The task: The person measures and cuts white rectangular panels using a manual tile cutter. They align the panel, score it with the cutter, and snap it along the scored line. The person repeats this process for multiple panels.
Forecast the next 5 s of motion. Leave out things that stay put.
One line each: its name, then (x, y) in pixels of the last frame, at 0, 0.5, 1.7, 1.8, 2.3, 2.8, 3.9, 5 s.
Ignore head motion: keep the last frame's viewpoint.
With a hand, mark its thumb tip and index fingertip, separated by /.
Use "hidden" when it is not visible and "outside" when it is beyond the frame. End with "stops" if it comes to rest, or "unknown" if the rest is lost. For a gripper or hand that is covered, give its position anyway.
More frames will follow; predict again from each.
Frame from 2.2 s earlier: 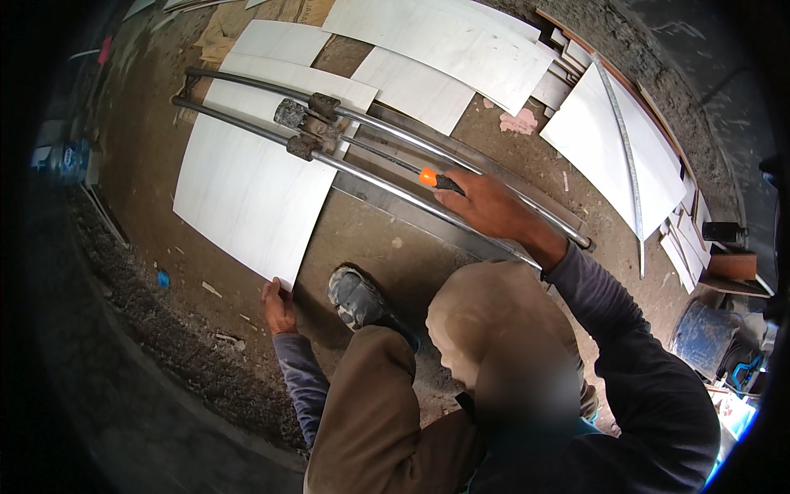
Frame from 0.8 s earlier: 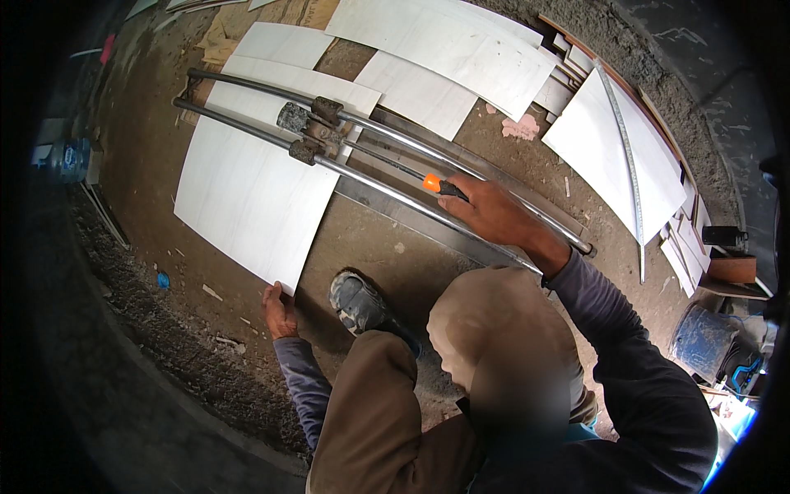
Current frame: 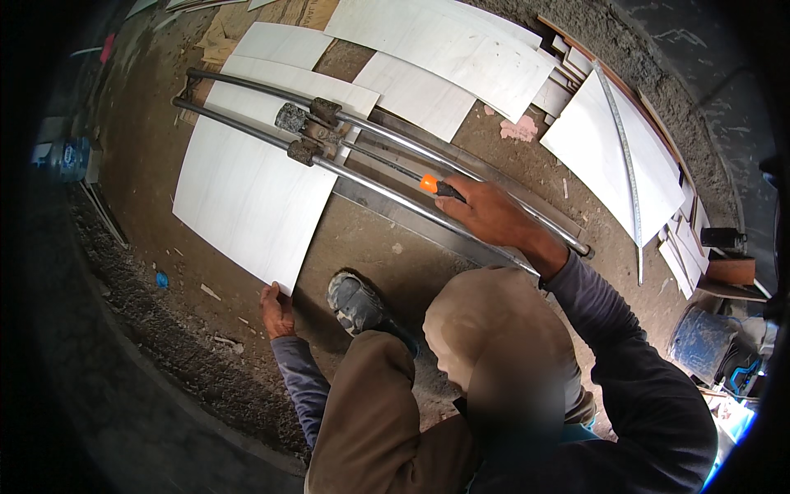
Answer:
tile cutter slider with orange and black handle: (431, 184) (432, 185) (378, 157) (349, 142) (240, 94) (230, 94) (276, 110) (436, 185)
right hand: (442, 202)/(448, 193) (443, 203)/(449, 194) (388, 170)/(396, 161) (358, 153)/(370, 148) (245, 100)/(261, 98) (234, 99)/(249, 98) (281, 119)/(303, 118) (447, 203)/(452, 194)

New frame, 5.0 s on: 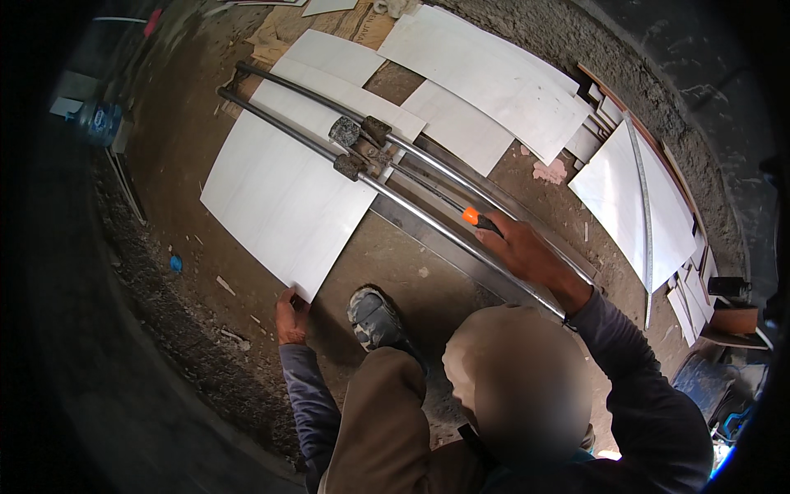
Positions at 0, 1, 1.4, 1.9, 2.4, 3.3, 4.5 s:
large white tile panel: (290, 198) (289, 194) (289, 193) (285, 190) (285, 193) (273, 197) (273, 197)
left hand: (290, 288)/(293, 288) (292, 288)/(294, 291) (293, 286)/(295, 287) (283, 282)/(295, 274) (277, 279)/(294, 269) (182, 261)/(187, 237) unknown

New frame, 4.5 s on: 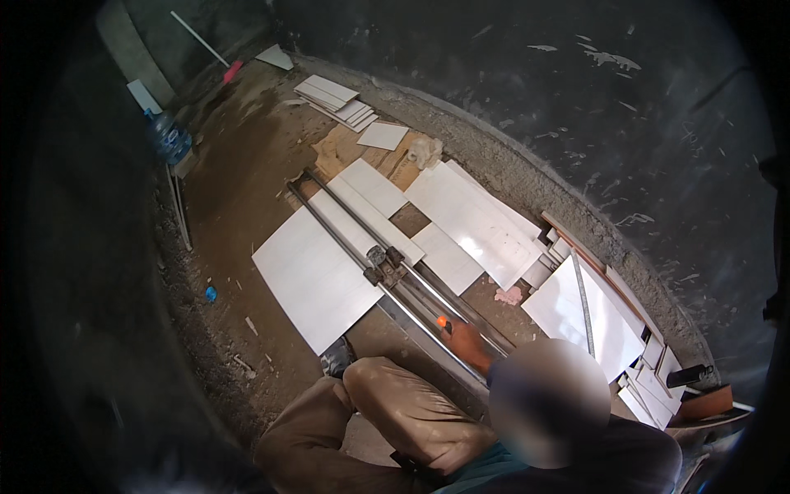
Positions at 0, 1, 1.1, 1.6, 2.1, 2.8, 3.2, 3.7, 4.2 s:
tile cutter slider with orange and black handle: (443, 322) (445, 322) (446, 323) (430, 307) (347, 227) (333, 210) (333, 210) (329, 203) (321, 197)
left hand: (124, 241)/(123, 221) (325, 340)/(324, 344) (327, 341)/(322, 342) (327, 348)/(320, 347) (328, 354)/(323, 354) stops
right hand: (443, 333)/(451, 328) (444, 332)/(452, 328) (444, 332)/(453, 328) (428, 315)/(437, 312) (350, 234)/(354, 235) (328, 208)/(340, 215) (330, 212)/(342, 220) (324, 203)/(336, 211) (319, 198)/(330, 210)

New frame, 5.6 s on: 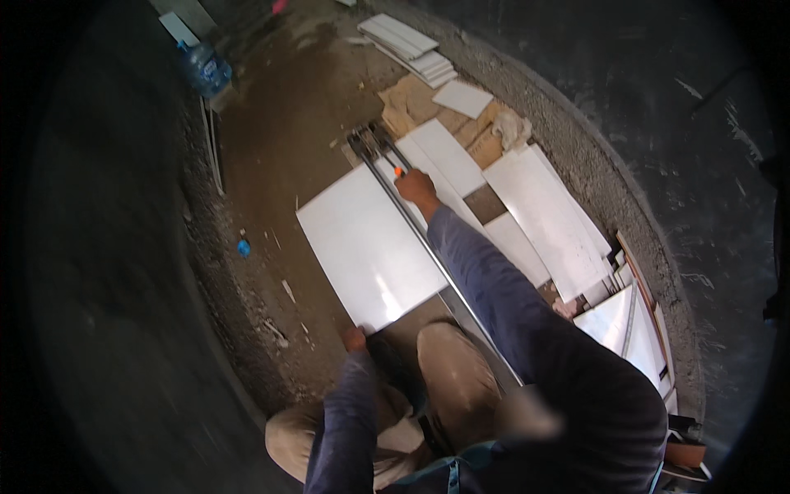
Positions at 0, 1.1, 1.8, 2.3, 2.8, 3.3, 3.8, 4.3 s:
narrow white tile strip: hidden hidden (451, 197) (451, 197) (435, 187) (437, 183) (498, 194) (549, 206)
right hand: (397, 179)/(409, 183) (399, 183)/(406, 185) (397, 184)/(406, 186) (389, 168)/(402, 175) (459, 209)/(469, 208) (467, 210)/(475, 218) (539, 214)/(545, 223) (585, 228)/(588, 237)

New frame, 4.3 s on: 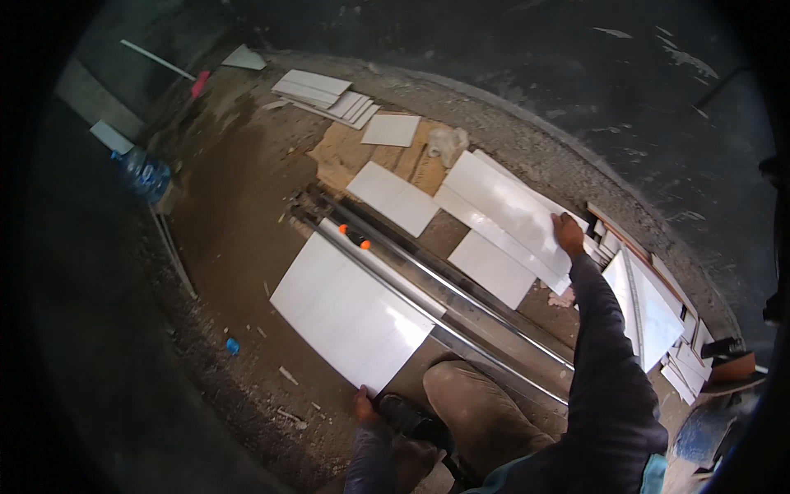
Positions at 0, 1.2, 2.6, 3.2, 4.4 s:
large white tile panel: (352, 310) (354, 312) (299, 347) (281, 326) (286, 325)
left hand: (362, 385)/(366, 384) (326, 362)/(334, 360) (308, 399)/(323, 394) (311, 366)/(324, 354) (307, 385)/(321, 365)
right hand: (554, 214)/(560, 221) (415, 334)/(416, 341) (346, 303)/(350, 309) (299, 258)/(307, 264) (323, 267)/(324, 271)

